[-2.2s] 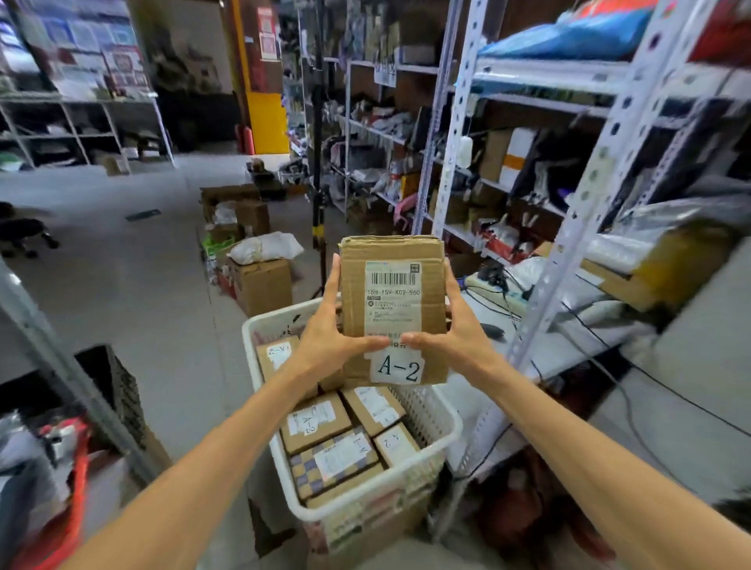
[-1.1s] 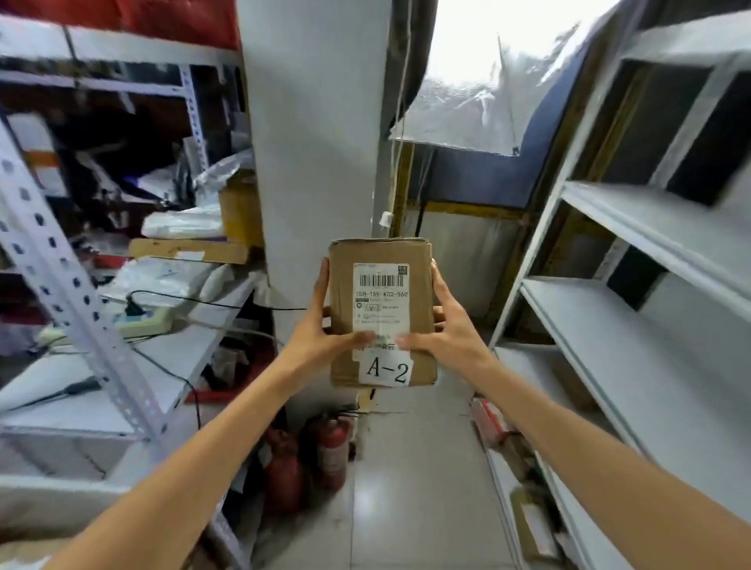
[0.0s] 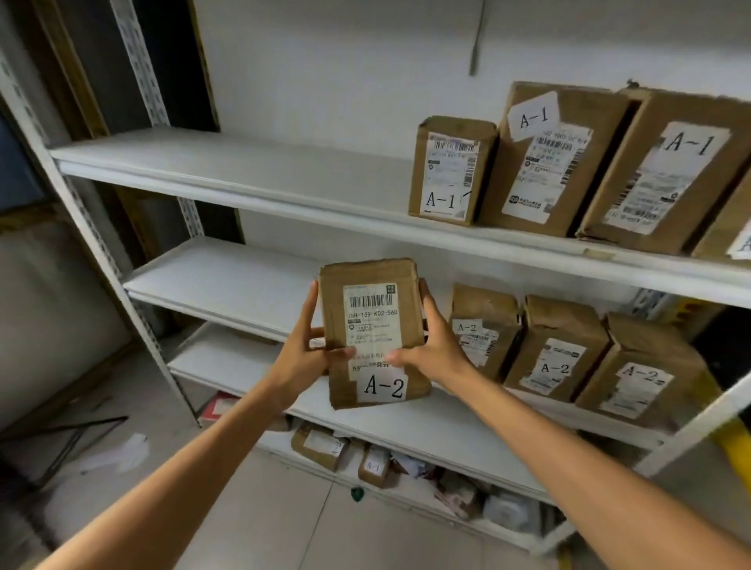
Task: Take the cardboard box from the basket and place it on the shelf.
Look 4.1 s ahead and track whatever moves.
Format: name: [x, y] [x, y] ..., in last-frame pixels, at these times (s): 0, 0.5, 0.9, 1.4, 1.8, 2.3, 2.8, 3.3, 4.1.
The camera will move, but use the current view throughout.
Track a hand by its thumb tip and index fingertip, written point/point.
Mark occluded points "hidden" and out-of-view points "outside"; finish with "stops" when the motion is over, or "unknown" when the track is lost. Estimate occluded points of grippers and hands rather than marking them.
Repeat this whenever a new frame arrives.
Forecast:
small A-2 cardboard box with number sticker on top: [374, 334] [379, 326] [403, 305] [407, 312] [407, 308] [408, 312] [408, 312] hidden hidden
left hand: [350, 355]/[320, 280] [371, 314]/[346, 280] [388, 286]/[372, 273] [393, 285]/[381, 275] [392, 283]/[388, 272] [351, 301]/[346, 289] [132, 485]/[119, 470] unknown
right hand: [387, 362]/[420, 283] [392, 335]/[412, 291] [401, 313]/[434, 285] [401, 320]/[414, 282] [395, 327]/[406, 283] [361, 305]/[356, 281] [184, 442]/[151, 420] unknown

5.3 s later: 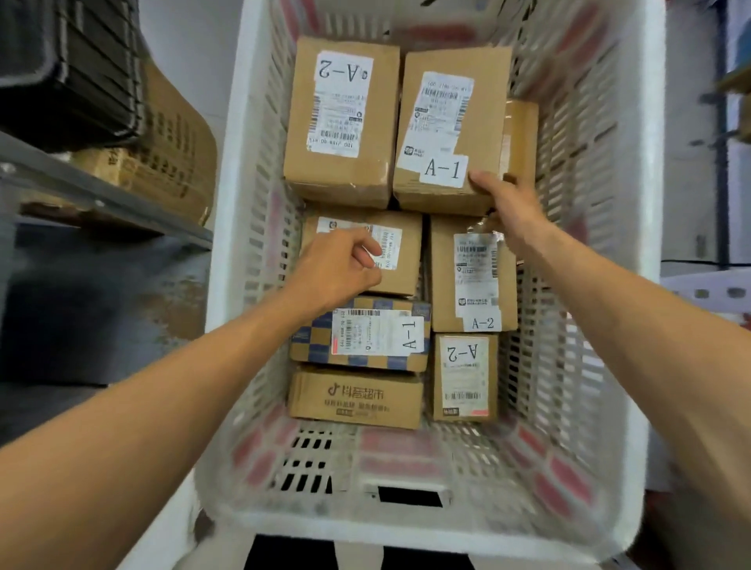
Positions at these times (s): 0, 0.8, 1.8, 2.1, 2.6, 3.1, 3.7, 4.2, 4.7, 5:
large A-1 cardboard box: [452, 127] [452, 259] [538, 231] hidden hidden hidden hidden hidden hidden hidden
left hand: [375, 273]/[383, 256] [427, 312]/[404, 278] [480, 269]/[431, 131] unknown
right hand: [467, 171]/[495, 174] [462, 320]/[461, 308] [518, 311]/[640, 164] unknown

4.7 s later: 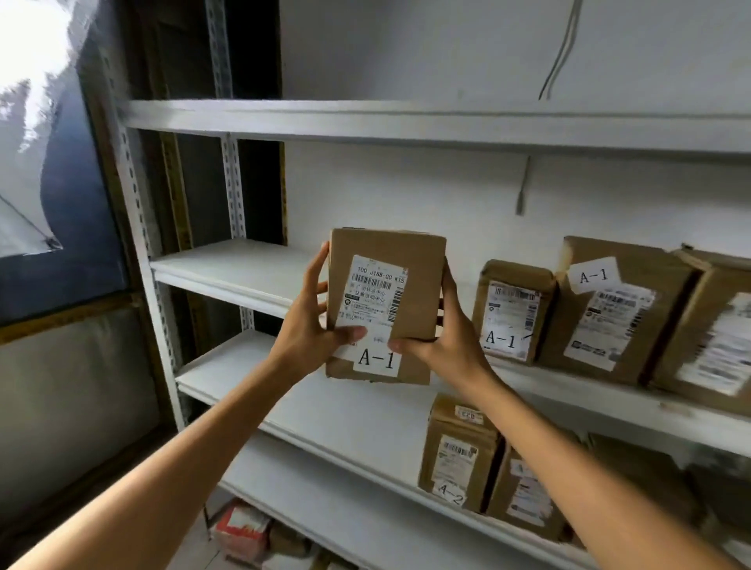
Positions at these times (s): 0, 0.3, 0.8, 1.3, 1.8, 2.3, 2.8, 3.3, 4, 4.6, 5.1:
large A-1 cardboard box: [385, 306] [406, 281] [414, 275] [429, 275] [428, 280] hidden hidden hidden hidden hidden hidden
left hand: [362, 331]/[326, 244] [387, 305]/[360, 230] [395, 299]/[380, 235] [403, 298]/[392, 243] [227, 339]/[233, 325] outside unknown
right hand: [385, 344]/[444, 261] [406, 314]/[457, 249] [422, 284]/[448, 218] [423, 280]/[444, 227] [255, 330]/[264, 318] [33, 512]/[28, 477] unknown

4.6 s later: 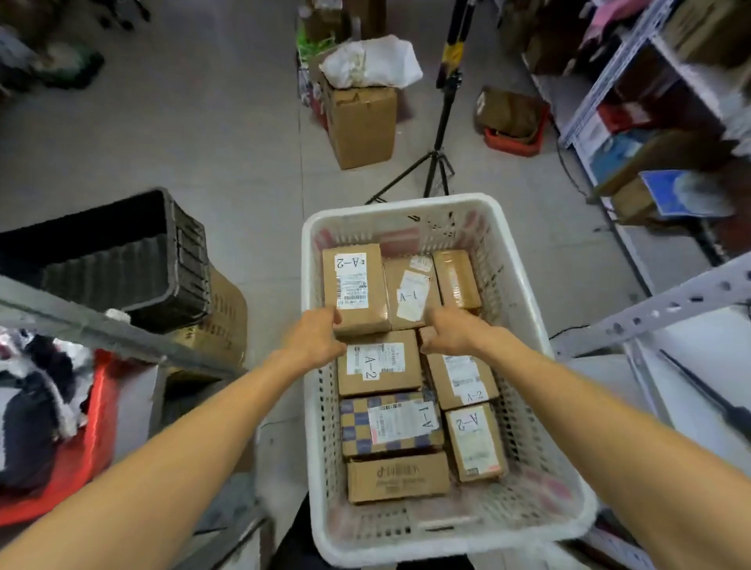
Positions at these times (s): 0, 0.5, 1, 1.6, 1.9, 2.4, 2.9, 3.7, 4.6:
cardboard box with upside-down A-2 label: [356, 288] [352, 282] [355, 284] [404, 333] [410, 315] [439, 330] outside hidden hidden
left hand: [341, 347]/[340, 322] [355, 327]/[348, 300] [368, 327]/[348, 293] [397, 363]/[366, 302] [399, 349]/[358, 274] [421, 370]/[374, 245] outside/[489, 492] unknown
right hand: [420, 345]/[427, 324] [370, 309]/[387, 312] [359, 303]/[390, 296] [416, 364]/[418, 341] [421, 344]/[443, 272] [443, 389]/[545, 273] outside unknown

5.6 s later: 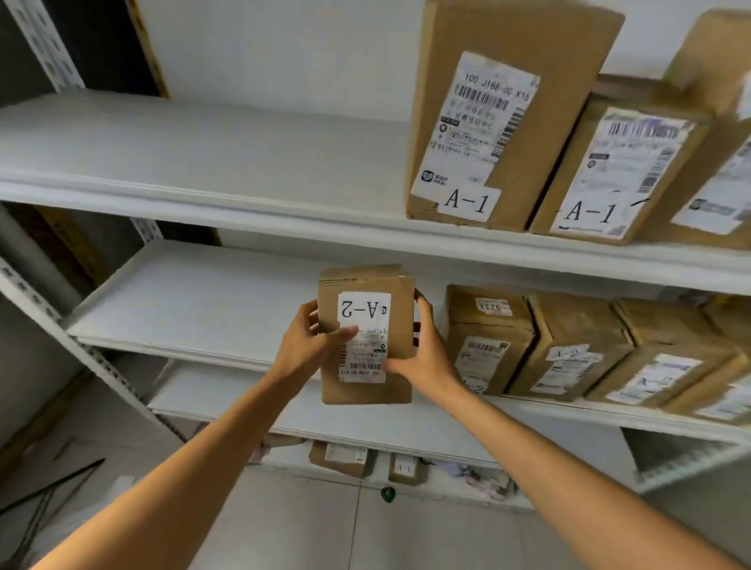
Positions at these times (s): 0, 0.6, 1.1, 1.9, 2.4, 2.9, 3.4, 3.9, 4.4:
cardboard box with upside-down A-2 label: [366, 335] [393, 330] [400, 331] [393, 313] stops
left hand: [355, 330]/[331, 305] [380, 306]/[363, 312] [381, 301]/[360, 297] [29, 564]/outside unknown
right hand: [375, 360]/[411, 293] [412, 347]/[408, 307] [415, 331]/[401, 300] [107, 492]/[72, 468] unknown

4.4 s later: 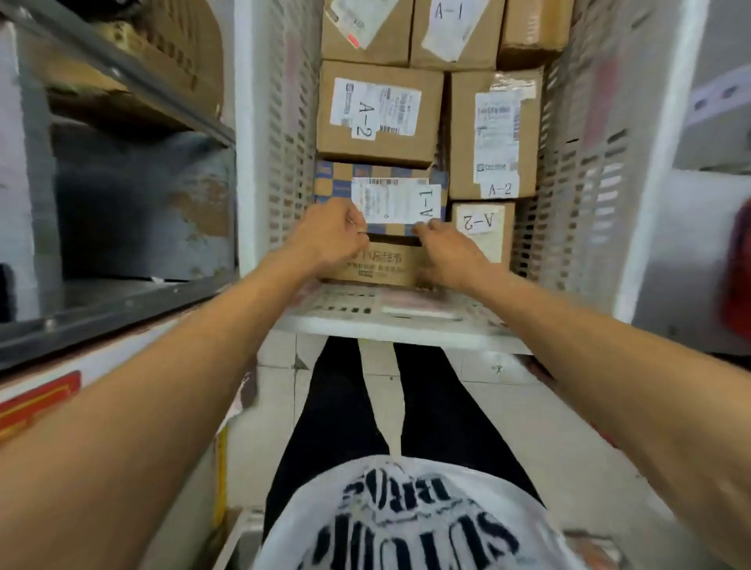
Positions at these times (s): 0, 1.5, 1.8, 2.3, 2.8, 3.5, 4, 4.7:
narrow taped A-2 cardboard box with printed side: [381, 263] hidden hidden hidden hidden hidden outside outside
right hand: [421, 267]/[415, 229] outside unknown

